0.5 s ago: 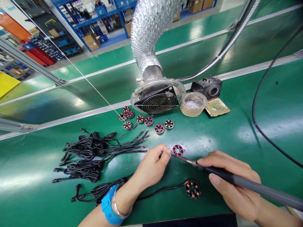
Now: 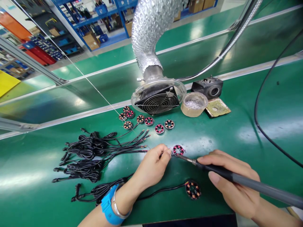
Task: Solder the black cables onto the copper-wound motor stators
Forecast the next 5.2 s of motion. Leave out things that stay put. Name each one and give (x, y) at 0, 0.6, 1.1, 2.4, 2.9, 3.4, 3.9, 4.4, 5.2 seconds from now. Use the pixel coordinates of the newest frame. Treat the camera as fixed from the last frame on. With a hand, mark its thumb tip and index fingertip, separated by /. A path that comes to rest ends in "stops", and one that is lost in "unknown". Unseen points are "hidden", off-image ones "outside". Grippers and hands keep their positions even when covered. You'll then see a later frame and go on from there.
soldering iron: (232, 177) (233, 178) hidden (195, 160) (195, 157) (195, 156) (192, 157) (186, 159) (162, 160)
red-wound motor stator: (178, 151) (178, 151) (178, 151) (176, 149) (175, 149) (174, 149) (172, 151) hidden hidden
bunch of coiled black cables: (102, 191) (102, 191) (101, 192) (103, 189) (102, 190) (101, 190) (101, 190) (104, 191) (124, 190)
left hand: (170, 149)/(167, 159) (170, 149)/(166, 159) (170, 149)/(166, 160) (171, 152)/(168, 160) (175, 154)/(173, 161) (168, 152)/(167, 159) (167, 149)/(166, 161) (170, 162)/(172, 160) (107, 216)/(109, 192)

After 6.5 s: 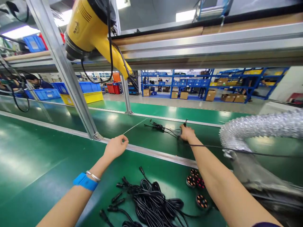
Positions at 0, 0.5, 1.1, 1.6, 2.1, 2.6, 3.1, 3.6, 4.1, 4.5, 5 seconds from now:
soldering iron: (185, 129) (278, 203) outside hidden outside outside outside outside outside outside outside
solder wire: (135, 126) (195, 154) (196, 153) (220, 130) (216, 141) (244, 151) (264, 166) (269, 168) (263, 159) (213, 156) (207, 146)
bunch of coiled black cables: (159, 127) (166, 133) stops
left hand: (128, 141)/(128, 143) (188, 183)/(189, 168) (197, 177)/(192, 169) outside outside outside outside outside unknown
right hand: (180, 134)/(182, 129) (265, 193)/(254, 183) unknown

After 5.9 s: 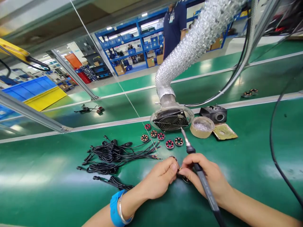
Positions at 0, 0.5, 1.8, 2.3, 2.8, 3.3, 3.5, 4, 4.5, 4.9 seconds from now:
soldering iron: (201, 175) (195, 175) (195, 178) (220, 183) (233, 182) (230, 186) (230, 191) (232, 191) (196, 185) (197, 188)
solder wire: (125, 95) (130, 96) (128, 101) stops
copper-wound motor stator: (186, 178) (186, 178) (181, 175) (187, 175) (187, 175) (187, 175) (187, 175) (187, 175) hidden hidden
left hand: (178, 164)/(176, 177) (175, 166)/(177, 176) (178, 172)/(178, 179) (179, 170)/(175, 176) (178, 171)/(174, 176) (178, 170)/(174, 176) (178, 170)/(174, 176) (179, 170)/(174, 176) (177, 172)/(177, 180) (177, 173)/(176, 180)
right hand: (182, 169)/(184, 166) (180, 171)/(181, 166) (184, 172)/(177, 168) (200, 174)/(191, 159) (211, 175)/(206, 171) (209, 180)/(203, 174) (210, 185)/(203, 178) (214, 185)/(206, 175) (186, 177)/(175, 172) (189, 180)/(177, 174)

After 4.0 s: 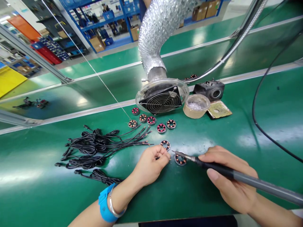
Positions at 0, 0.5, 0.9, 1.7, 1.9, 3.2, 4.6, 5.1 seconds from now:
soldering iron: (232, 174) (190, 169) (191, 171) (191, 166) (194, 169) (233, 180) (193, 177) (194, 172)
copper-wound motor stator: (181, 159) hidden hidden (175, 155) (178, 159) (181, 158) (178, 158) (177, 160)
left hand: (171, 155)/(166, 161) (170, 157)/(169, 164) (170, 158)/(168, 165) (171, 156)/(167, 164) (169, 156)/(167, 165) (170, 157)/(168, 165) (174, 160)/(169, 171) (173, 161)/(169, 169)
right hand: (210, 168)/(202, 160) (179, 161)/(168, 158) (182, 164)/(170, 161) (180, 159)/(171, 153) (184, 162)/(173, 155) (215, 175)/(204, 167) (183, 168)/(173, 164) (184, 164)/(173, 159)

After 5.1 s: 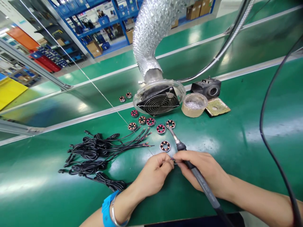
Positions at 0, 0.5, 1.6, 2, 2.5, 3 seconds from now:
soldering iron: (195, 172) (237, 193) (237, 197) (249, 177) (209, 168) (190, 165)
coiled black cable: (105, 179) (106, 180) (108, 179) (106, 181) (99, 183) (99, 181)
left hand: (173, 162)/(170, 170) (173, 161)/(171, 169) (174, 161)/(170, 170) (174, 161)/(171, 171) (168, 166)/(169, 169) (173, 161)/(171, 168)
right hand: (185, 164)/(174, 160) (214, 184)/(202, 167) (222, 193)/(207, 180) (222, 162)/(212, 151) (193, 157)/(186, 156) (181, 165)/(170, 160)

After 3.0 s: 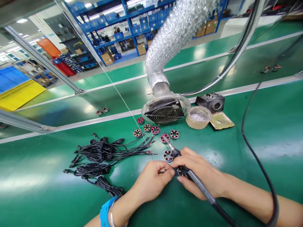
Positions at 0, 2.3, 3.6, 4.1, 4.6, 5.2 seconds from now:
soldering iron: (193, 177) hidden (200, 177) stops
solder wire: (114, 85) (151, 94) (138, 83) (139, 92) (127, 98) (122, 99)
copper-wound motor stator: (181, 171) (204, 215) stops
copper-wound motor stator: (169, 156) (169, 156) (169, 156) (181, 170) stops
copper-wound motor stator: hidden (142, 155) (172, 144) stops
left hand: (176, 172)/(174, 179) (155, 162)/(147, 153) (165, 162)/(168, 167) (171, 170)/(177, 168) (173, 175)/(172, 178) (175, 168)/(171, 173)

